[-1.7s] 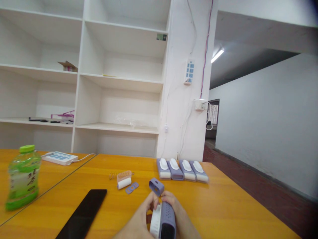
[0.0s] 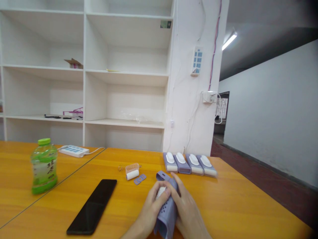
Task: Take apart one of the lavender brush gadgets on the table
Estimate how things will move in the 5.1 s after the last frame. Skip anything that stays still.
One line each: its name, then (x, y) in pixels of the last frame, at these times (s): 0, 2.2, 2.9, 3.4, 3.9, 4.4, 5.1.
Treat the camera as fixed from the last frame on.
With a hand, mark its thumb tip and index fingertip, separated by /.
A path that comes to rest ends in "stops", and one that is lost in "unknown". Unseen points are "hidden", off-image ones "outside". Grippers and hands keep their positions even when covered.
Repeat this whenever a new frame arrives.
lavender hollow gadget body: (167, 210) (183, 218) (185, 206) (180, 196) (184, 204) (181, 205) (182, 201)
white oval brush head: (160, 195) (168, 222) (171, 206) (168, 201) (173, 207) (170, 208) (171, 202)
left hand: (167, 189)/(170, 186) (171, 215)/(178, 207) (172, 196)/(180, 191) (167, 189)/(173, 189) (179, 213)/(174, 194) (175, 210)/(173, 196) (175, 213)/(170, 184)
right hand: (177, 204)/(166, 181) (176, 228)/(180, 199) (174, 215)/(183, 188) (172, 207)/(176, 180) unknown

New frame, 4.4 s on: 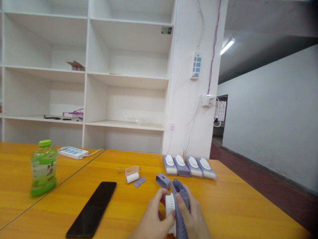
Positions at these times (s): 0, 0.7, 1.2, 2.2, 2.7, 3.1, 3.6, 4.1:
lavender hollow gadget body: (181, 208) (183, 204) (184, 205) (167, 192) (174, 208) (174, 205) (174, 205) (176, 201)
white oval brush head: (170, 211) (172, 205) (173, 212) (157, 194) (162, 203) (161, 203) (162, 205) (165, 200)
left hand: (175, 213)/(173, 199) (175, 216)/(170, 188) outside/(176, 191) (158, 188)/(163, 182) (164, 200)/(169, 191) (164, 198)/(168, 193) (164, 197)/(169, 194) (165, 197)/(172, 191)
right hand: (177, 194)/(174, 187) (181, 190)/(176, 185) (181, 188)/(174, 186) (167, 222)/(174, 181) (168, 225)/(172, 186) (166, 216)/(170, 189) (165, 215)/(170, 190) (166, 211)/(173, 188)

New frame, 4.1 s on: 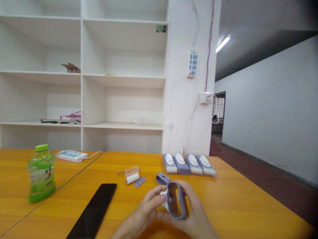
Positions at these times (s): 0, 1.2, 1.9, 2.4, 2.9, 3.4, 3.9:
lavender hollow gadget body: (176, 200) (175, 203) (176, 200) (189, 192) (180, 203) (188, 194) (171, 189)
white oval brush head: (164, 199) (163, 202) (162, 201) (157, 187) (144, 190) (141, 198) (138, 184)
left hand: (165, 196)/(171, 190) (164, 196)/(169, 191) (161, 194)/(168, 191) (151, 179)/(162, 184) (152, 187)/(151, 178) (157, 195)/(157, 180) (144, 183)/(136, 169)
right hand: (166, 210)/(172, 186) (170, 209)/(172, 187) (174, 210)/(172, 187) (182, 190)/(183, 180) (180, 185)/(176, 196) (188, 180)/(191, 182) (172, 177)/(171, 179)

